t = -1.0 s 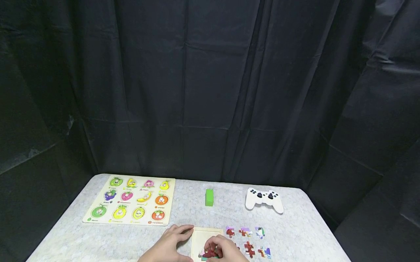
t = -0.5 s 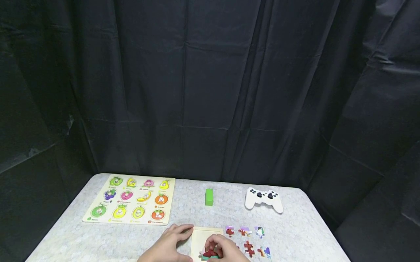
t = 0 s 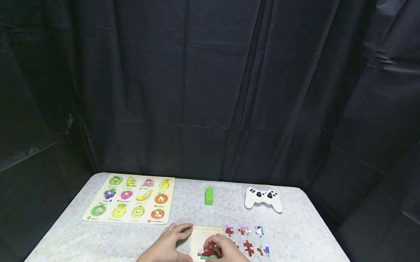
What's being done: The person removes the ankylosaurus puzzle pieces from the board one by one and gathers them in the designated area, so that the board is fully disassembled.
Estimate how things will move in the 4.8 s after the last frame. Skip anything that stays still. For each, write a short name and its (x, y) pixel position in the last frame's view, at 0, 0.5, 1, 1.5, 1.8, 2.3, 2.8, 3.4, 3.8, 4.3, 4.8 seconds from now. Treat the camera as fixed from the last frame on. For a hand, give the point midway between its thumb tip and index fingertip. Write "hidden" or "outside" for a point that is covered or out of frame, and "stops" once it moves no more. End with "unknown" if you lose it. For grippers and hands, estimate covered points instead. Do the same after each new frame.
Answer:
purple and red jigsaw piece: (206, 253) (206, 254) (206, 253) (205, 253) (205, 253) (205, 253) (206, 248) (233, 240) (255, 259) hidden hidden
right hand: (212, 246) (213, 247) (212, 246) (213, 247) (213, 246) (213, 245) (214, 241) (239, 234) (261, 252) outside (259, 261)

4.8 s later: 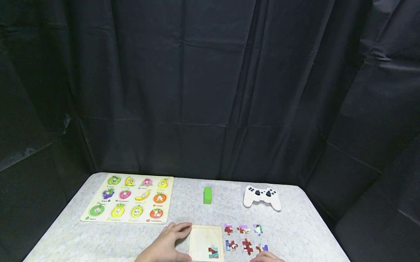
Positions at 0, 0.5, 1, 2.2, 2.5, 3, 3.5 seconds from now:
right hand: (258, 260) (257, 258) (248, 241) (222, 246) stops

